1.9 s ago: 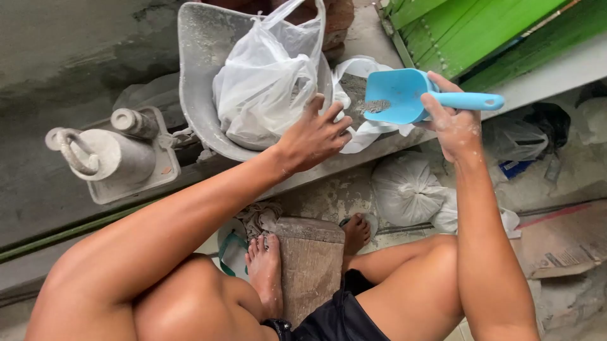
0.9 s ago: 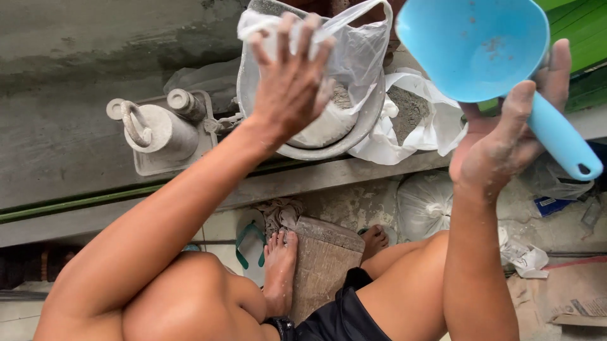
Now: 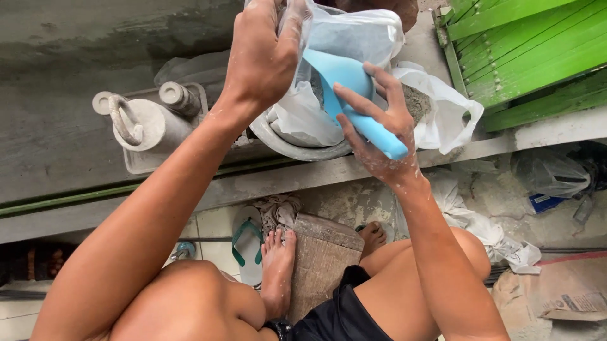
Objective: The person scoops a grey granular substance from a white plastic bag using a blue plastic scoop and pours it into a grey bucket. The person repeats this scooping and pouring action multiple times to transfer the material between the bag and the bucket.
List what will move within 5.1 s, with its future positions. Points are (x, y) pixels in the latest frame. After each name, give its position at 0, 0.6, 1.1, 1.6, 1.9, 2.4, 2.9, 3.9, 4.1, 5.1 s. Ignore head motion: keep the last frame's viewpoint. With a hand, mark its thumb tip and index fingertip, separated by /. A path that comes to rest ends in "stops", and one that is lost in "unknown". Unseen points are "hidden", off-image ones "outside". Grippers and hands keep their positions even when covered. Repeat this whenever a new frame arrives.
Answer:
blue plastic scoop: (349, 90) (339, 108) (350, 97) (387, 67) (422, 63) (479, 81) (512, 129) (490, 111) (525, 85) (374, 82)
large translucent white plastic bag: (318, 81) (323, 72) (318, 80) (305, 91) (306, 85) (326, 77) (317, 68) (317, 68) (317, 68) (308, 78)
left hand: outside/(294, 30) outside/(291, 29) outside/(313, 29) outside/(263, 27) outside/(254, 10) outside/(292, 13) (421, 137)/(425, 133) (386, 123)/(389, 126) (416, 135)/(424, 105) (267, 136)/(262, 133)
right hand: (343, 111)/(337, 89) (336, 118)/(335, 92) (360, 94)/(363, 73) (443, 80)/(434, 51) (489, 83)/(476, 54) (551, 110)/(528, 78) (574, 148)/(568, 130) (480, 123)/(493, 100) (543, 111)/(576, 82) (363, 108)/(359, 84)

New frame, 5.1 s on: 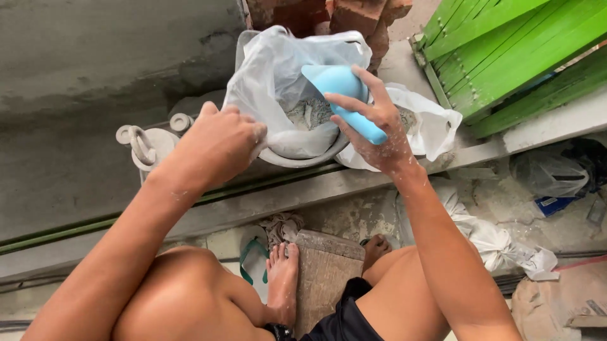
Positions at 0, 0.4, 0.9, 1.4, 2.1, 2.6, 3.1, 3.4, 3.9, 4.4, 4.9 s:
blue plastic scoop: (340, 90) (323, 101) (335, 103) (323, 91) (472, 91) (472, 137) (430, 125) (463, 94) (416, 70) (333, 122) (343, 98)
large translucent white plastic bag: (289, 95) (293, 71) (309, 72) (295, 61) (339, 88) (339, 88) (339, 88) (339, 88) (339, 88) (305, 101) (307, 105)
left hand: (257, 146)/(253, 145) (302, 113)/(282, 108) (321, 119)/(306, 109) (307, 119)/(294, 115) (351, 120)/(350, 91) (369, 158)/(371, 139) (364, 162)/(354, 135) (337, 92)/(313, 107) (247, 19)/(241, 30) (266, 62)/(267, 69) (320, 10)/(309, 8)
right hand: (334, 113)/(326, 92) (319, 116)/(312, 95) (322, 106)/(318, 88) (347, 86)/(339, 70) (540, 113)/(526, 91) (522, 145)/(513, 130) (432, 137)/(433, 120) (475, 108)/(486, 86) (465, 108)/(474, 68) (339, 153)/(336, 127) (339, 119)/(336, 99)

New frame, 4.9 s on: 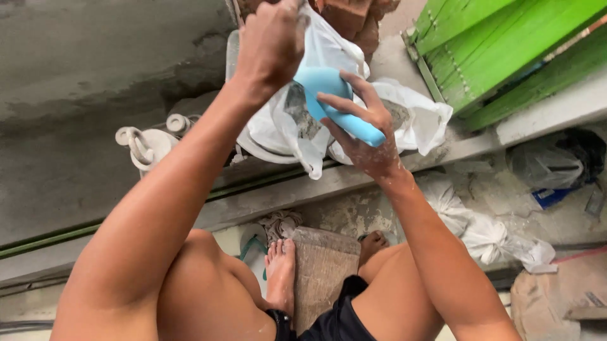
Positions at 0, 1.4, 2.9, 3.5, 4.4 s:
blue plastic scoop: (327, 97) (318, 110) (465, 126) (393, 111) (313, 99)
large translucent white plastic bag: (294, 104) (295, 105) (278, 92) stops
left hand: (304, 15)/(294, 13) (301, 74)/(296, 98) (364, 151)/(379, 128) (362, 134)/(370, 124) (220, 146)/(240, 119)
right hand: (324, 117)/(320, 98) (310, 105)/(307, 92) (508, 136)/(513, 125) (396, 122)/(393, 104) (321, 129)/(314, 104)

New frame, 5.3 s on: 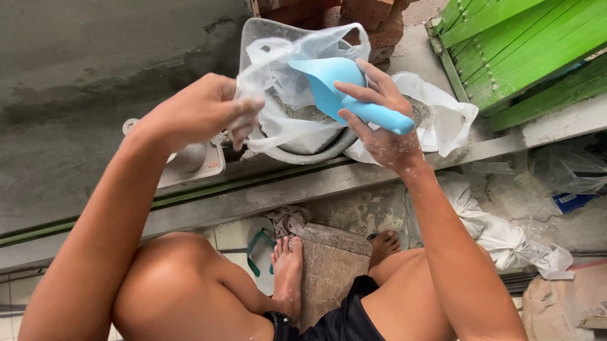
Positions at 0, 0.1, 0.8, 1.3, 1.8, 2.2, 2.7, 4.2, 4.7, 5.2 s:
blue plastic scoop: (340, 87) (339, 89) (310, 130) (319, 121) (324, 116) (341, 86) (316, 107) (485, 100) (473, 137) (437, 116)
large translucent white plastic bag: (294, 99) (297, 105) (275, 135) (294, 133) (301, 119) (310, 107) (304, 89) (299, 87) stops
left hand: (265, 99)/(244, 134) (269, 140)/(264, 172) (276, 78)/(277, 75) (336, 28)/(364, 1) (361, 48)/(332, 13) (277, 143)/(241, 148) (286, 106)/(265, 126) (313, 20)/(316, 2) (373, 130)/(380, 124) (361, 146)/(374, 119)
right hand: (343, 111)/(338, 89) (341, 114)/(336, 92) (319, 156)/(301, 145) (316, 141)/(304, 127) (310, 129)/(305, 111) (331, 106)/(327, 81) (311, 117)/(307, 98) (566, 145)/(553, 121) (516, 146)/(517, 134) (429, 138)/(435, 116)

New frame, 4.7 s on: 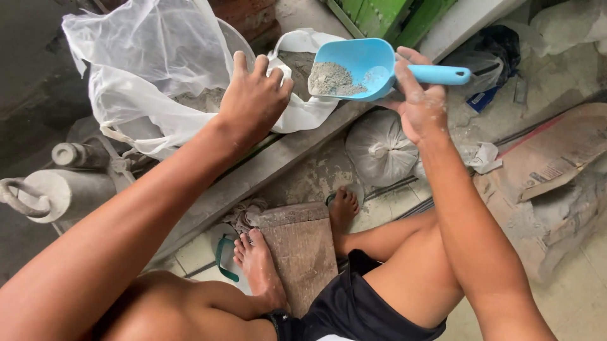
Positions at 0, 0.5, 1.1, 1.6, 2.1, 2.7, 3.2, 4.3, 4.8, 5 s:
blue plastic scoop: (362, 70) (318, 60) (171, 90) (187, 48) (204, 85) (411, 44) (378, 71) (302, 82) (311, 74) (322, 74)
large translucent white plastic bag: (161, 81) (161, 81) (146, 93) (154, 86) (155, 104) stops
left hand: (271, 97)/(277, 88) (265, 116)/(265, 85) (111, 124)/(95, 108) (96, 91)/(120, 63) (123, 76)/(83, 27) (296, 63)/(299, 34) (300, 110)/(311, 93) (288, 137)/(287, 134) (291, 147)/(294, 141) (290, 149)/(294, 138)
right hand: (398, 64)/(398, 53) (321, 85)/(315, 61) (200, 98)/(180, 79) (212, 80)/(193, 74) (267, 94)/(252, 64) (475, 73)/(475, 49) (376, 45)/(378, 31) (316, 94)/(301, 79) (325, 70)/(325, 62) (346, 67)/(345, 59)

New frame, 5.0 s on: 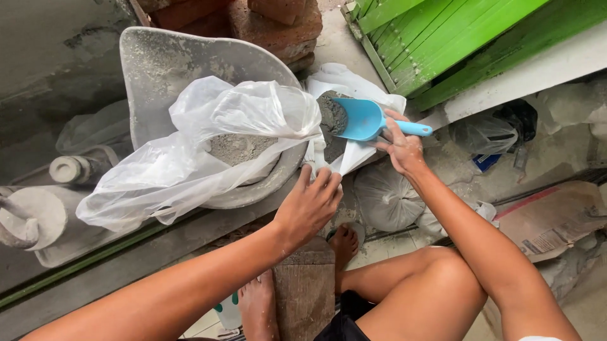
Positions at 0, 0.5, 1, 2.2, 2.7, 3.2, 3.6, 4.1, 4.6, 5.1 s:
blue plastic scoop: (358, 119) (414, 120) (413, 118) (337, 194) (303, 135) (290, 172) (419, 119) (354, 126) (364, 128) (418, 120)
large translucent white plastic bag: (213, 147) (213, 147) (213, 147) (223, 136) (219, 138) (207, 136) (221, 138) stops
left hand: (326, 200)/(332, 189) (340, 172)/(349, 160) (212, 150)/(129, 98) (185, 89)/(211, 81) (184, 175)/(136, 165) (129, 142)/(127, 154) (354, 211)/(344, 160) (332, 207)/(327, 165) (332, 224)/(315, 173) (348, 179)/(355, 144)
right hand: (386, 119)/(385, 110) (465, 134)/(454, 117) (501, 139)/(463, 109) (427, 177)/(388, 163) (355, 151)/(348, 113) (311, 205)/(312, 176) (469, 131)/(464, 113) (370, 128)/(375, 110) (394, 129)/(395, 119) (474, 134)/(466, 118)

